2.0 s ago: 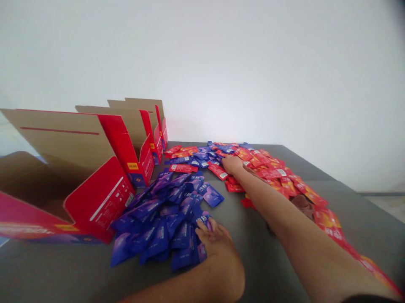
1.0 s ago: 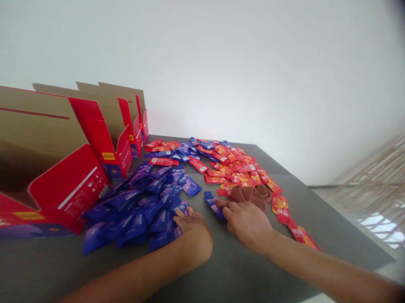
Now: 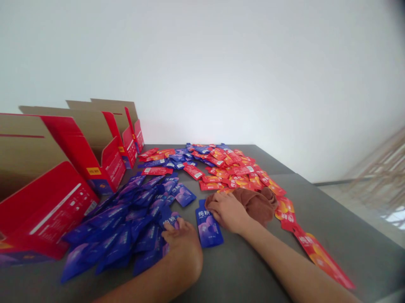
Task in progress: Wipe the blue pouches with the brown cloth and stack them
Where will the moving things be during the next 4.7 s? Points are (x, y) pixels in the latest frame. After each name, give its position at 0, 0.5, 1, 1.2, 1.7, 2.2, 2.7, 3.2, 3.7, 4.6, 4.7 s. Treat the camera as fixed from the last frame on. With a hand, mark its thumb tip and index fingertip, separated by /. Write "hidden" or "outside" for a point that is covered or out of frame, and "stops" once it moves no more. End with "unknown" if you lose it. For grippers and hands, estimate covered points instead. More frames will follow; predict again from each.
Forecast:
brown cloth: (253, 205) (257, 203) (257, 212) (252, 212) (250, 217) (256, 213) (250, 217) (241, 217) (235, 218) (232, 222) (233, 222)
blue pouch: (208, 227) (208, 227) (208, 227) (208, 227) (208, 227) (208, 227) (206, 233) (210, 234) (209, 235) stops
blue pouch: (173, 230) (172, 227) (174, 232) (174, 230) (174, 231) (180, 230) (186, 234) stops
left hand: (182, 235)/(187, 225) (181, 236)/(186, 225) (195, 237)/(188, 226) (195, 236)/(188, 226) (196, 238)/(188, 227) (197, 251)/(192, 231) (211, 294)/(213, 240) (208, 269)/(213, 242) stops
right hand: (211, 212)/(209, 210) (215, 203)/(212, 203) (212, 215)/(207, 206) (211, 217)/(207, 212) (210, 226)/(205, 227) (209, 222)/(206, 220) (206, 229)/(202, 229) (204, 231)/(199, 232) (206, 231)/(201, 232) (206, 239)/(201, 241) (206, 235)/(201, 237)

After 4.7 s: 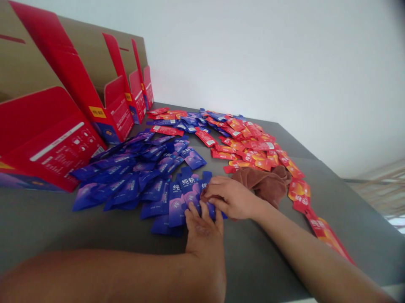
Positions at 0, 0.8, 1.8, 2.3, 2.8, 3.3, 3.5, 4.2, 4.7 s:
right hand: (213, 199)/(207, 200) (212, 199)/(207, 200) (215, 201)/(209, 203) (216, 196)/(210, 197) (218, 192)/(212, 194) (218, 189)/(212, 191) (215, 201)/(208, 203) (216, 195)/(211, 197) (215, 194)/(210, 196)

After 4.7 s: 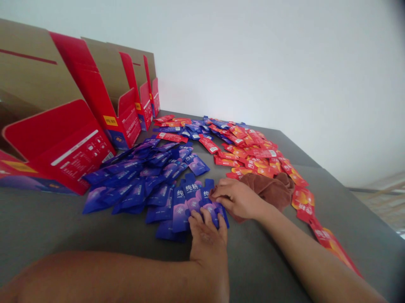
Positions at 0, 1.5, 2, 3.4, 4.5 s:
right hand: (218, 200)/(213, 202) (218, 199)/(212, 201) (217, 200)/(211, 202) (211, 214)/(207, 215) (212, 214)/(207, 215)

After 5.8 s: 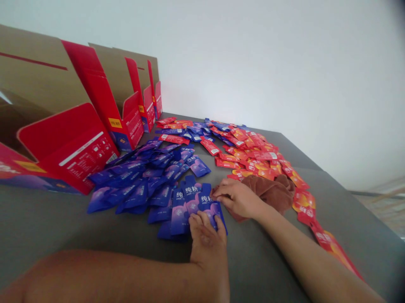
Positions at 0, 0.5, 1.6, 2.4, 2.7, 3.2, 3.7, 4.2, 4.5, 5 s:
right hand: (218, 199)/(213, 201) (216, 204)/(210, 205) (214, 208)/(208, 209) (219, 199)/(214, 200) (212, 216)/(207, 216) (213, 214)/(208, 215) (216, 204)/(211, 205) (217, 201)/(212, 201) (211, 217)/(206, 217) (214, 208)/(209, 209)

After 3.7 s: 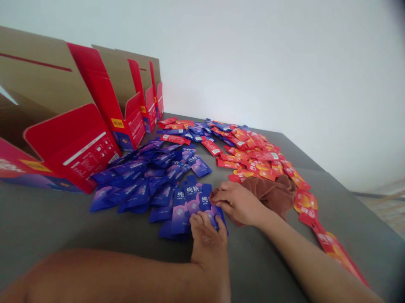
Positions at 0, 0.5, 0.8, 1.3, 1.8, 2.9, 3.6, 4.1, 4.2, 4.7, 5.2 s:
right hand: (217, 204)/(212, 205) (218, 201)/(213, 201) (212, 216)/(207, 217) (215, 208)/(211, 209) (218, 201)/(214, 201) (217, 204)/(213, 204) (214, 215)/(207, 215) (212, 215)/(207, 215) (215, 208)/(209, 208) (214, 215)/(208, 215) (216, 215)/(210, 216)

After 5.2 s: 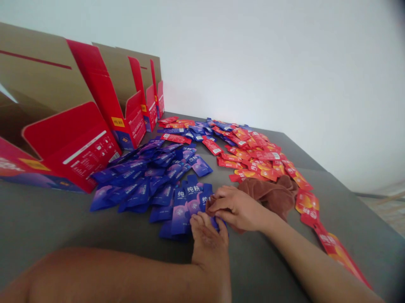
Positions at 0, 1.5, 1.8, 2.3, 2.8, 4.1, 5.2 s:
left hand: (210, 237)/(216, 222) (209, 236)/(216, 219) (210, 237)/(215, 220) (212, 237)/(216, 221) (209, 236)/(215, 220) (208, 234)/(214, 218) (221, 237)/(224, 216)
right hand: (216, 215)/(211, 216) (217, 204)/(211, 204) (214, 216)/(208, 216) (214, 214)/(208, 214) (215, 210)/(209, 210) (223, 189)/(217, 190) (226, 183)/(221, 184)

